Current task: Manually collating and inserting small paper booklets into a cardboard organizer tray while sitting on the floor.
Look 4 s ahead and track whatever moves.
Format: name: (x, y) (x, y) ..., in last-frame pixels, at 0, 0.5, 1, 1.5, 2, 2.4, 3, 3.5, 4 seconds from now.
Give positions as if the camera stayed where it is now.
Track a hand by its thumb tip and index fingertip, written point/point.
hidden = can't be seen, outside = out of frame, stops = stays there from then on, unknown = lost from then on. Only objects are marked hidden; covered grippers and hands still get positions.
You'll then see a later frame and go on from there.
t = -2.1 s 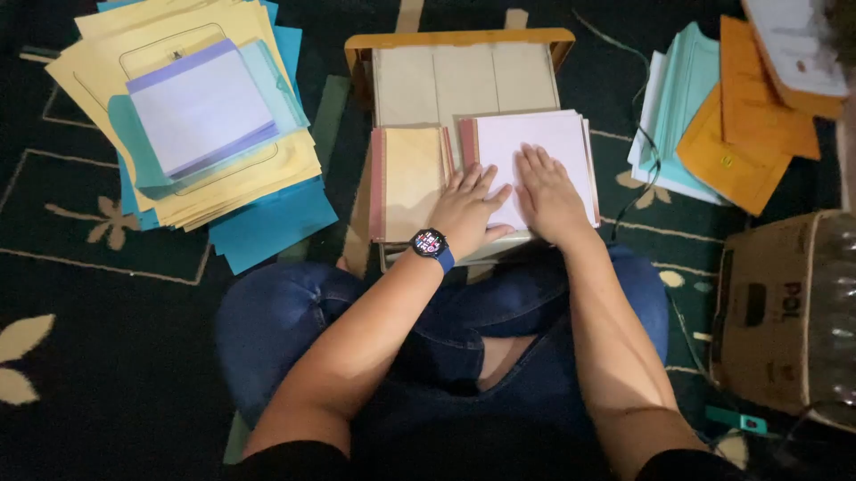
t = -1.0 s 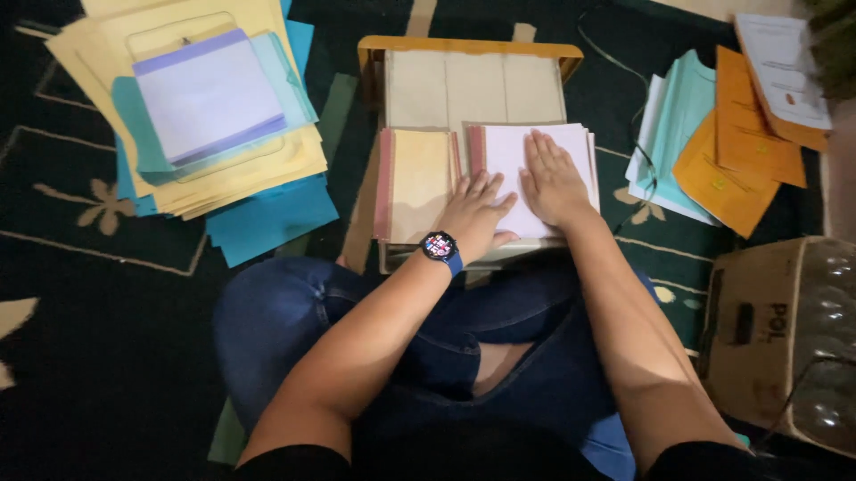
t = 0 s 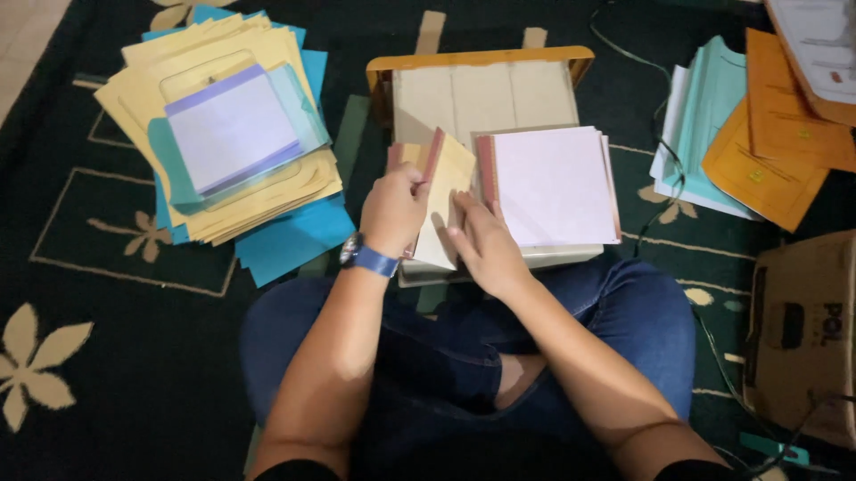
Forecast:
folded cream paper with red border: (443, 194) (544, 174) (542, 179) (539, 184) (532, 185) (539, 187) stops
left hand: (425, 189)/(422, 185) (478, 177)/(473, 161) (524, 233)/(521, 201) (522, 236)/(519, 202) (527, 237)/(514, 195) (527, 236)/(517, 197) (389, 197)/(382, 202) (388, 215)/(394, 223) (396, 201)/(376, 183)
right hand: (449, 230)/(456, 201) (585, 187)/(595, 183) (581, 188)/(597, 179) (537, 204)/(532, 173) (527, 158)/(533, 126) (531, 201)/(541, 168) (449, 229)/(445, 207) (441, 236)/(448, 208) (441, 232)/(448, 206)

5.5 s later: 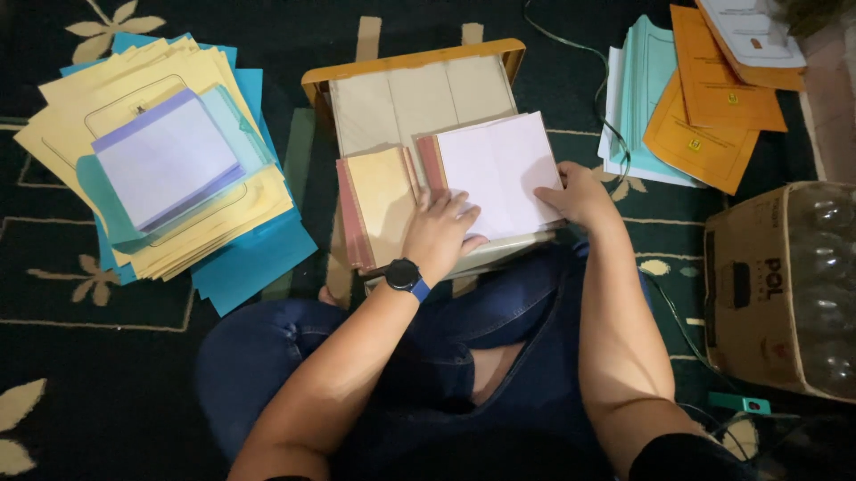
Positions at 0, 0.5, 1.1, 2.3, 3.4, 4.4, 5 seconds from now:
folded cream paper with red border: (495, 174) (489, 178) (488, 173) (514, 186) hidden hidden hidden
folded cream paper with red border: (380, 204) (380, 204) (380, 204) (402, 207) (499, 164) (500, 179) (501, 174)
left hand: (487, 235)/(477, 208) (483, 237)/(473, 208) (484, 232)/(476, 204) (385, 207)/(368, 214) (456, 189)/(445, 142) (492, 236)/(478, 193) (497, 232)/(483, 194)
right hand: (540, 192)/(552, 178) (497, 199)/(489, 168) (473, 153)/(478, 121) (431, 228)/(432, 211) (550, 175)/(554, 167) (503, 200)/(500, 166) (493, 181)/(499, 145)

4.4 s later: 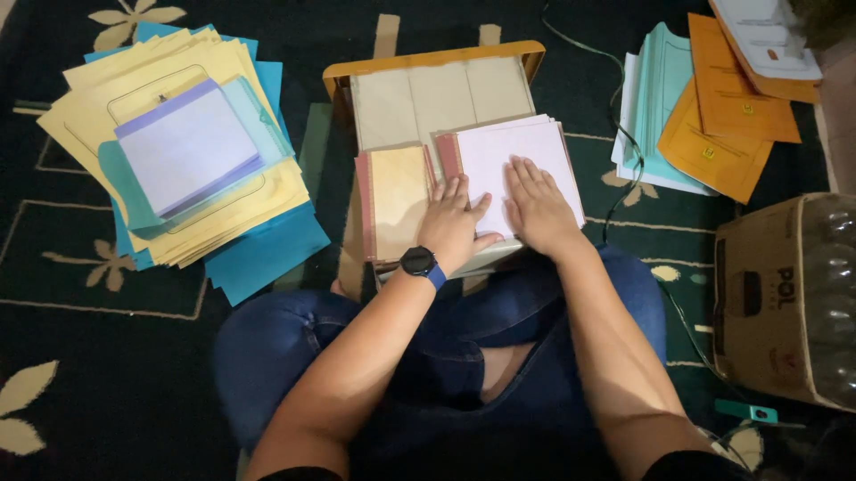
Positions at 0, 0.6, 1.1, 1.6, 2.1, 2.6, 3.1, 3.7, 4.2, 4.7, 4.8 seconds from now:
folded cream paper with red border: (399, 202) (399, 202) (401, 207) (404, 209) (403, 206) (460, 182) (509, 179) (502, 189) stops
left hand: (501, 238)/(488, 195) (506, 234)/(492, 196) (384, 205)/(369, 217) (382, 214)/(366, 204) (377, 203)/(360, 201) (440, 186)/(437, 186) (493, 222)/(483, 196) (496, 235)/(490, 209) (502, 233)/(496, 205) (437, 187)/(426, 186) (384, 185)/(356, 176)
right hand: (512, 203)/(510, 169) (503, 184)/(509, 149) (432, 239)/(432, 203) (431, 237)/(434, 202) (438, 228)/(437, 202) (472, 214)/(467, 197) (552, 189)/(560, 184) (491, 185)/(493, 155) (499, 183)/(503, 150) (495, 209)/(496, 178) (460, 217)/(456, 187)

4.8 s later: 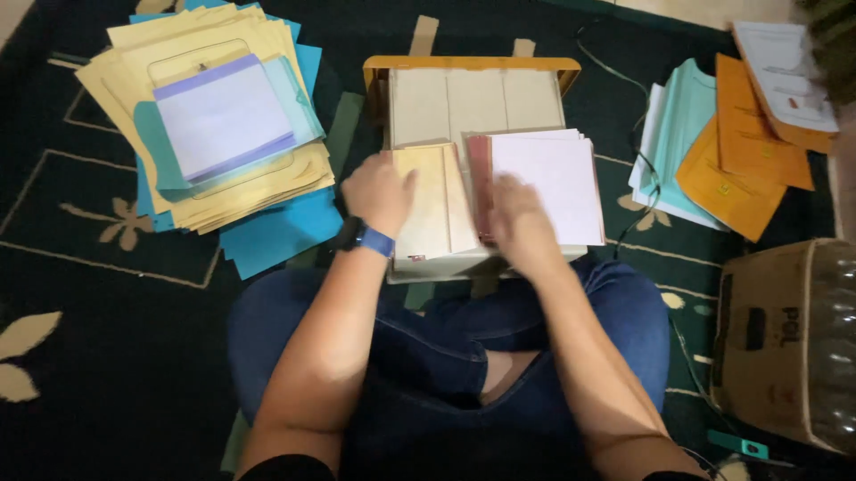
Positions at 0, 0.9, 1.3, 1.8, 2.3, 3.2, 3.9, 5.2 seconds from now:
folded cream paper with red border: (425, 200) (529, 173) (549, 178) (539, 182) (538, 179) (555, 193) hidden hidden
folded cream paper with red border: hidden (433, 179) (433, 179) (433, 179) (433, 179) (463, 191) (548, 185) (545, 186)
left hand: (416, 175)/(390, 162) (480, 173)/(477, 173) (514, 217)/(518, 192) (523, 230)/(521, 205) (522, 225)/(519, 201) (439, 181)/(425, 170) (505, 212)/(511, 195) (504, 227)/(500, 192)
right hand: (491, 215)/(490, 185) (547, 201)/(554, 185) (580, 198)/(598, 184) (535, 195)/(540, 164) (532, 197)/(539, 166) (460, 229)/(470, 199) (585, 199)/(600, 185) (528, 208)/(534, 177)

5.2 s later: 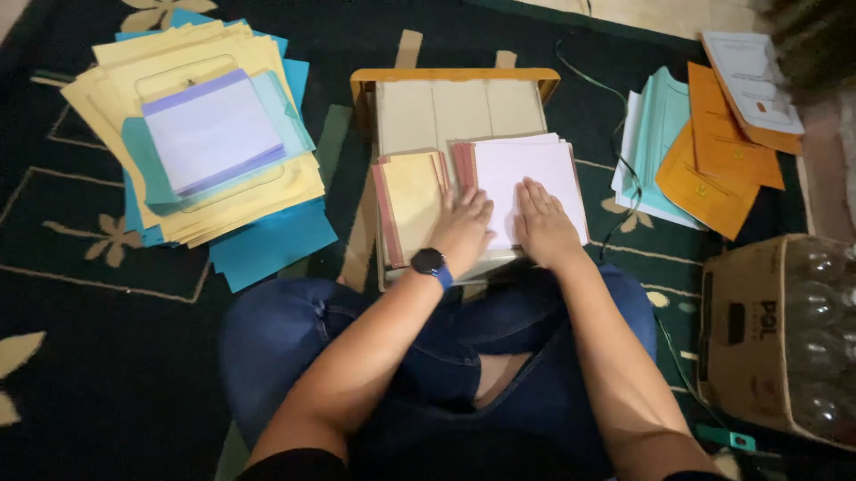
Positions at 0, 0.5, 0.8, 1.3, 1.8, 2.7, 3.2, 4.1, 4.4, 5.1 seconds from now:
folded cream paper with red border: (413, 204) (420, 207) (468, 184) (530, 195) (526, 197) (527, 194) (527, 194) hidden hidden hidden
folded cream paper with red border: hidden hidden (436, 184) (436, 184) (436, 184) (436, 184) (443, 196) (526, 173) (534, 194) (527, 199)
left hand: (494, 235)/(490, 201) (398, 203)/(383, 201) (463, 194)/(456, 193) (488, 210)/(488, 165) (505, 234)/(505, 210) (483, 219)/(486, 202) (403, 205)/(381, 200) (464, 178)/(451, 152) (510, 243)/(509, 211) (509, 243)/(499, 207)
right hand: (517, 216)/(522, 187) (444, 246)/(448, 219) (477, 218)/(473, 207) (567, 214)/(578, 200) (526, 222)/(529, 189) (513, 212)/(522, 181) (441, 238)/(456, 201) (558, 201)/(565, 200) (572, 213)/(578, 213) (521, 231)/(525, 199)

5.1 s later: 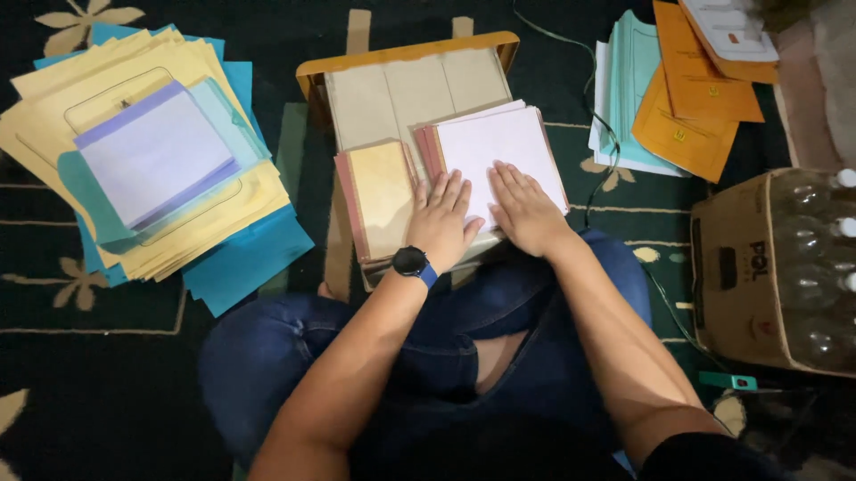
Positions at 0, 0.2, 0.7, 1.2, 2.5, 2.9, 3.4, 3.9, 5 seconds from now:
folded cream paper with red border: (380, 199) (380, 199) (380, 199) (380, 199) (429, 176) (483, 142) (493, 167) (490, 174) (502, 173)
folded cream paper with red border: hidden hidden hidden hidden (367, 157) (367, 157) (367, 157) (367, 157) (382, 191)
left hand: (482, 220)/(468, 184) (484, 223)/(469, 185) (488, 219)/(471, 179) (473, 213)/(465, 188) (412, 179)/(410, 185) (414, 166)/(411, 167) (479, 222)/(470, 191) (482, 223)/(472, 193) (362, 195)/(352, 194)
right hand: (493, 206)/(494, 172) (480, 163)/(483, 129) (489, 180)/(495, 145) (497, 169)/(492, 162) (440, 209)/(432, 186) (541, 158)/(540, 162) (540, 179)/(548, 178) (486, 166)/(487, 135) (402, 237)/(410, 206)

